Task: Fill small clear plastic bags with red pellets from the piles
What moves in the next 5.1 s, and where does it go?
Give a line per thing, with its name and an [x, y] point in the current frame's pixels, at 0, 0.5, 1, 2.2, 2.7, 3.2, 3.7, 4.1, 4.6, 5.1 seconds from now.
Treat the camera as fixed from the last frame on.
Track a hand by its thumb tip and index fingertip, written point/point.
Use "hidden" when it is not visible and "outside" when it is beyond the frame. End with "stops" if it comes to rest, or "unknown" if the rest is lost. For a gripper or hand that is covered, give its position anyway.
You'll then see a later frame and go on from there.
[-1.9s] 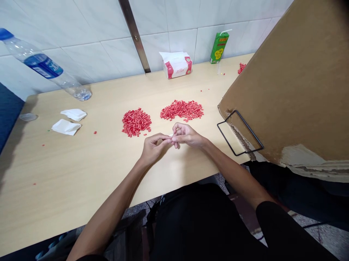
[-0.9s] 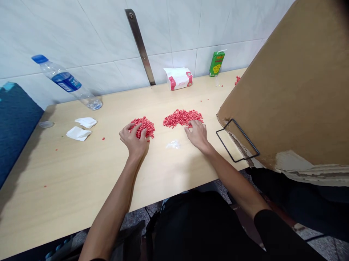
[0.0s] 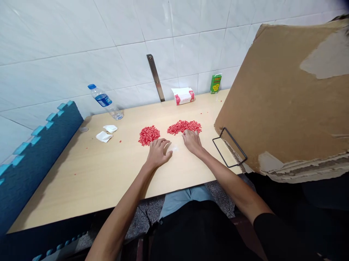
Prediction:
left hand: [171, 150]/[170, 142] [182, 142]/[180, 133] [179, 146]/[178, 141] [169, 149]/[170, 142] [174, 157]/[165, 143] [179, 158]/[170, 142] [180, 152]/[180, 142] [178, 149]/[176, 139] [174, 145]/[175, 146] [172, 147]/[175, 147]
right hand: [183, 134]/[183, 135] [191, 127]/[191, 130] [190, 128]/[190, 130] [189, 129]/[190, 132] [188, 130]/[189, 133] [188, 130]/[189, 132] [187, 130]/[188, 132] [187, 131]/[188, 133] [175, 145]/[177, 146] [174, 146]/[176, 147]

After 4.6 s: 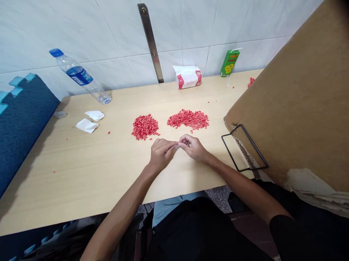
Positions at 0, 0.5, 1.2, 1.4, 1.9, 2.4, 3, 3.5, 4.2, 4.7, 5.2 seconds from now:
right hand: [178, 144]/[179, 145] [178, 146]/[179, 146] [186, 135]/[188, 138] [185, 135]/[187, 139] [185, 136]/[187, 139] [181, 141]/[183, 143] [179, 143]/[181, 147] [180, 142]/[181, 146] [179, 144]/[179, 148] stops

